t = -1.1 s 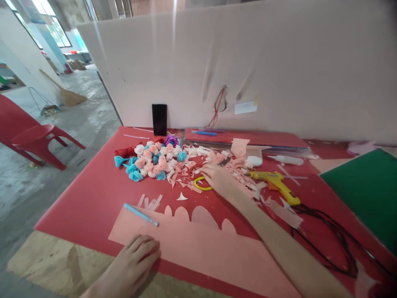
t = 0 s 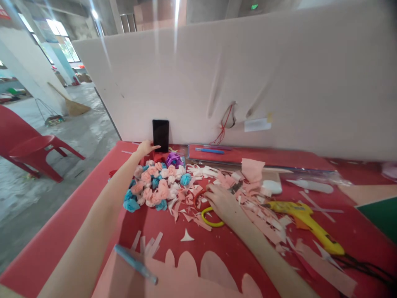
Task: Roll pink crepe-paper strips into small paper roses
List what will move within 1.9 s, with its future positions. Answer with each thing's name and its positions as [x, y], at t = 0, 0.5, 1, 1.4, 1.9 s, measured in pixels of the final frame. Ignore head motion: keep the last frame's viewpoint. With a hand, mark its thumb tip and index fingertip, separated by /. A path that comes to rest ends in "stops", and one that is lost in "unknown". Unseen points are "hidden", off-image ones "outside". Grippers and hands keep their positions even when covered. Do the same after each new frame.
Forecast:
left hand: [158, 147]/[156, 145] [154, 145]/[152, 143] [158, 238]/[160, 241] [161, 263]/[167, 262] [168, 260]/[172, 260]
right hand: [203, 199]/[202, 191] [204, 199]/[203, 192] [219, 196]/[219, 197] [211, 236]/[204, 240] [202, 287]/[191, 286]

